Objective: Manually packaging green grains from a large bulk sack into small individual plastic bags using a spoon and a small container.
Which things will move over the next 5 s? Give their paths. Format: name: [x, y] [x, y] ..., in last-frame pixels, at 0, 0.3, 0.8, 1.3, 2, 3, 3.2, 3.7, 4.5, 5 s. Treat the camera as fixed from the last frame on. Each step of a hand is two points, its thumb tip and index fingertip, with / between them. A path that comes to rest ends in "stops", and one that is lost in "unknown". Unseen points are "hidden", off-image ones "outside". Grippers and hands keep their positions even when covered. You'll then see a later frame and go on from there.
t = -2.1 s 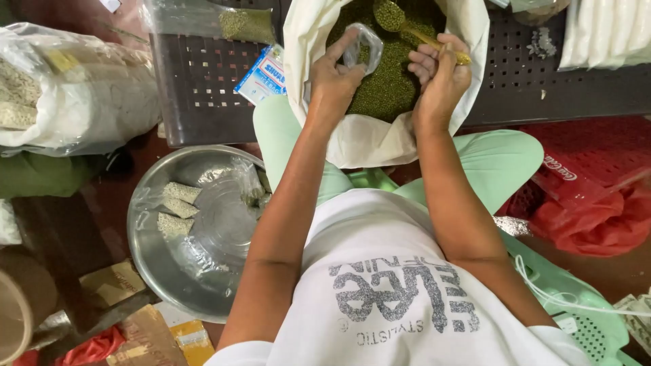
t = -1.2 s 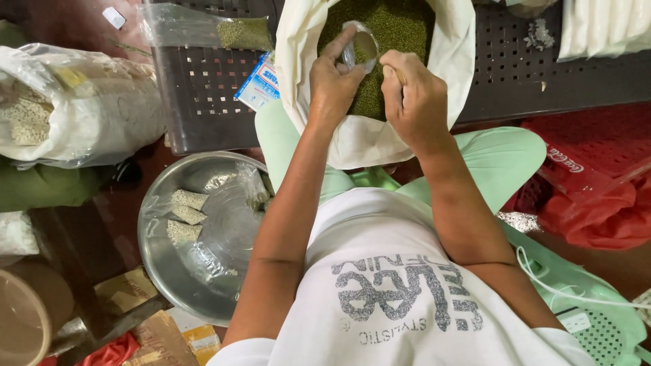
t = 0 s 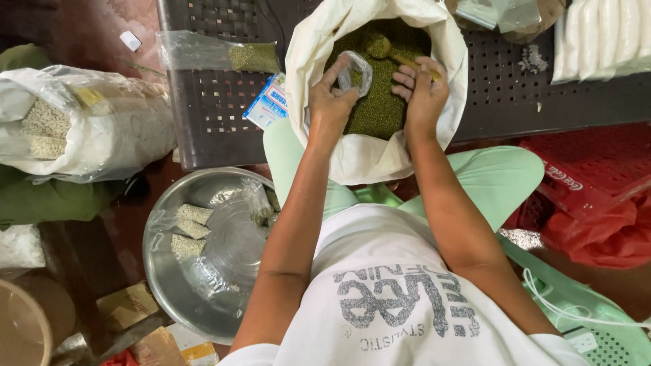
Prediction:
gold spoon: [399, 57] [402, 63] [394, 74] [422, 52] [418, 73] [415, 75] [405, 86] [423, 76] [411, 56] [398, 66]
left hand: [355, 92]/[345, 56] [358, 90]/[347, 55] [364, 90]/[356, 51] [356, 90]/[346, 53] [355, 90]/[346, 51] [354, 93]/[346, 54] [355, 91]/[345, 54] [353, 93]/[348, 52] [348, 102]/[346, 67] [346, 103]/[342, 70]
right hand: [425, 66]/[418, 59] [436, 75]/[426, 66] [416, 74]/[404, 73] [434, 75]/[427, 66] [437, 76]/[427, 77] [441, 83]/[428, 79] [431, 88]/[418, 85] [468, 83]/[453, 80] [431, 70]/[423, 62] [427, 77]/[417, 68]

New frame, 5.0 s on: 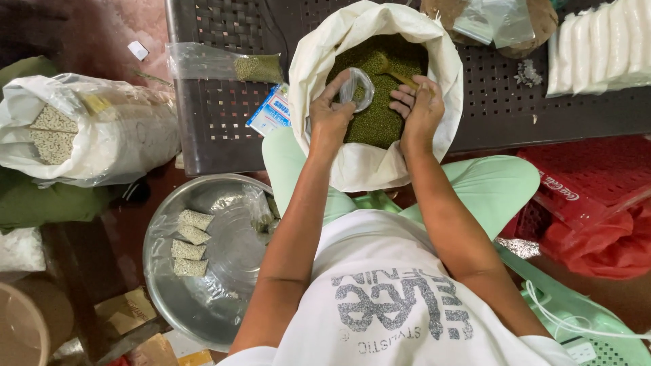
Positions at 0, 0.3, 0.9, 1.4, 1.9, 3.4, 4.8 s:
gold spoon: [398, 75] [405, 75] [399, 87] [413, 111] [399, 120] [388, 77] [384, 96]
small clear plastic bag: [356, 89] [358, 86] [362, 78] [359, 80] [356, 83] [353, 80] [378, 56]
left hand: [347, 111]/[344, 78] [350, 109]/[345, 75] [358, 95]/[355, 58] [358, 98]/[343, 57] [388, 197]/[373, 171] [346, 91]/[348, 71] [356, 64]/[385, 55]
right hand: [426, 86]/[416, 78] [441, 90]/[431, 79] [420, 93]/[410, 90] [447, 109]/[435, 109] [428, 110]/[415, 115] [410, 67]/[399, 69] [405, 100]/[395, 95]

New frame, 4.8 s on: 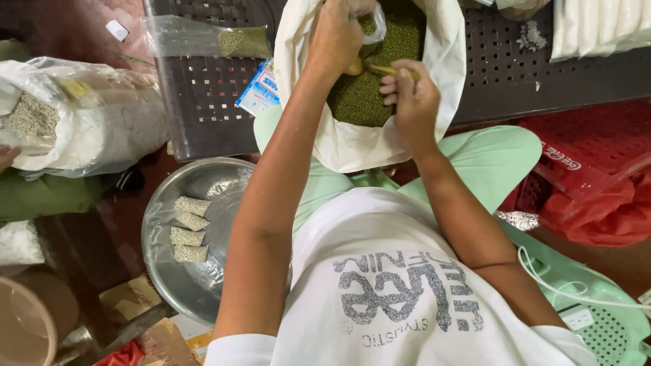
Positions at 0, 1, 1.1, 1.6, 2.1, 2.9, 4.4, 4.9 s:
gold spoon: [378, 69] [433, 57] [431, 44] [425, 39] [356, 61] [384, 80] [432, 41] [392, 88]
small clear plastic bag: [371, 24] [365, 38] [364, 38] [368, 34] [365, 25] [368, 29] [367, 34] [364, 34]
left hand: [348, 35]/[379, 24] [352, 58]/[369, 23] [355, 55]/[370, 25] [359, 49]/[368, 7] [363, 33]/outside [363, 33]/[376, 3] [363, 55]/[366, 10] [322, 32]/[311, 8]
right hand: [401, 73]/[390, 68] [484, 47]/[464, 48] [478, 32]/[459, 32] [459, 38]/[446, 33] [368, 74]/[362, 60] [415, 70]/[400, 72] [469, 32]/[454, 33] [427, 75]/[411, 82]

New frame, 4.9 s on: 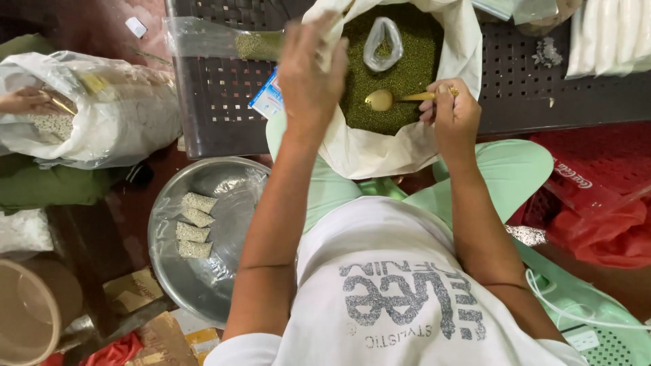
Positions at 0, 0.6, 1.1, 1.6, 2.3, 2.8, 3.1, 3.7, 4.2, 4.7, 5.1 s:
gold spoon: [408, 98] [406, 89] [400, 45] [379, 76] [414, 94] [452, 50] [419, 37] [412, 90] [393, 103] [464, 62] [411, 40]
left hand: [343, 40]/[334, 17] outside/[296, 23] outside/[304, 3] [269, 85]/[275, 78] [402, 64]/[408, 43] [386, 40]/[377, 43] [377, 27]/[372, 33] [402, 7]/[374, 5] [381, 50]/[362, 40] [375, 56]/[369, 40] [377, 51]/[372, 34]
right hand: [444, 87]/[427, 92] [436, 107]/[425, 101] [437, 75]/[422, 64] [409, 80]/[394, 76] [445, 85]/[428, 89] [510, 35]/[485, 39] [451, 21]/[438, 19] [447, 85]/[431, 86] [426, 87]/[409, 93] [514, 50]/[498, 53] [425, 35]/[419, 31]

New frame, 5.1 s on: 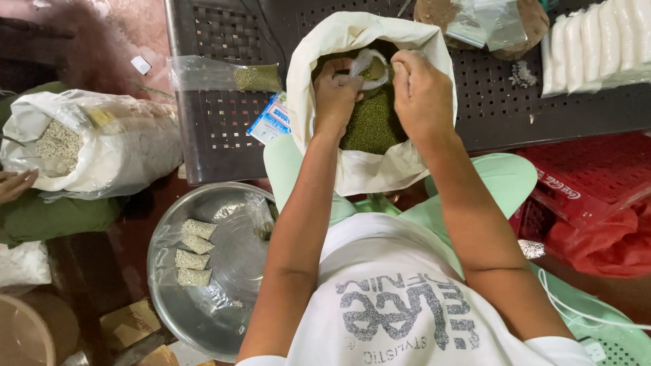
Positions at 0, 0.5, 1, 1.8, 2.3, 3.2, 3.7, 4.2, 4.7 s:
gold spoon: [387, 69] [427, 101] [359, 114] [439, 91] [412, 56] [390, 115] [395, 119] [420, 57] [430, 76]
left hand: [359, 79]/[353, 65] [355, 66]/[350, 57] [350, 62]/[345, 58] [369, 71]/[373, 61] [361, 73]/[368, 55] [360, 75]/[376, 61] [356, 70]/[365, 53] [359, 75]/[364, 53] [357, 73]/[357, 59]
right hand: [399, 65]/[393, 61] [472, 94]/[457, 96] [379, 109]/[368, 109] [488, 75]/[472, 81] [443, 43]/[431, 41] [416, 106]/[403, 110] [430, 103]/[418, 108] [451, 47]/[444, 45] [472, 72]/[463, 71]

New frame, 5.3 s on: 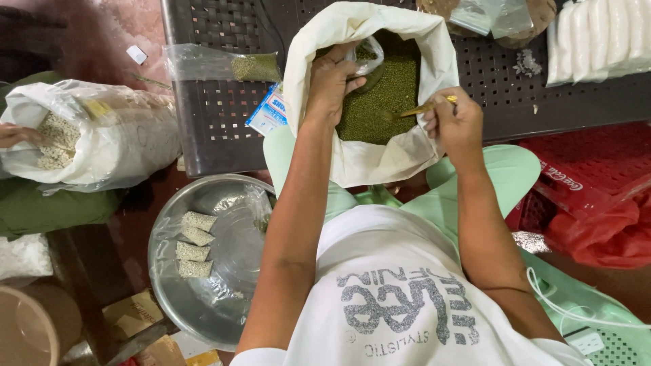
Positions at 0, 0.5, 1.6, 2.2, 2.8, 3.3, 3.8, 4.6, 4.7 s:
gold spoon: [413, 111] [441, 73] [398, 103] [389, 114] [433, 48] [422, 57] [381, 100] [441, 71] [439, 59]
right hand: [437, 99]/[428, 104] [494, 59]/[486, 66] [426, 102]/[416, 101] [422, 103]/[413, 104] [474, 37]/[466, 33] [455, 69]/[445, 68] [413, 95]/[400, 95] [496, 60]/[482, 64] [489, 47]/[478, 49]

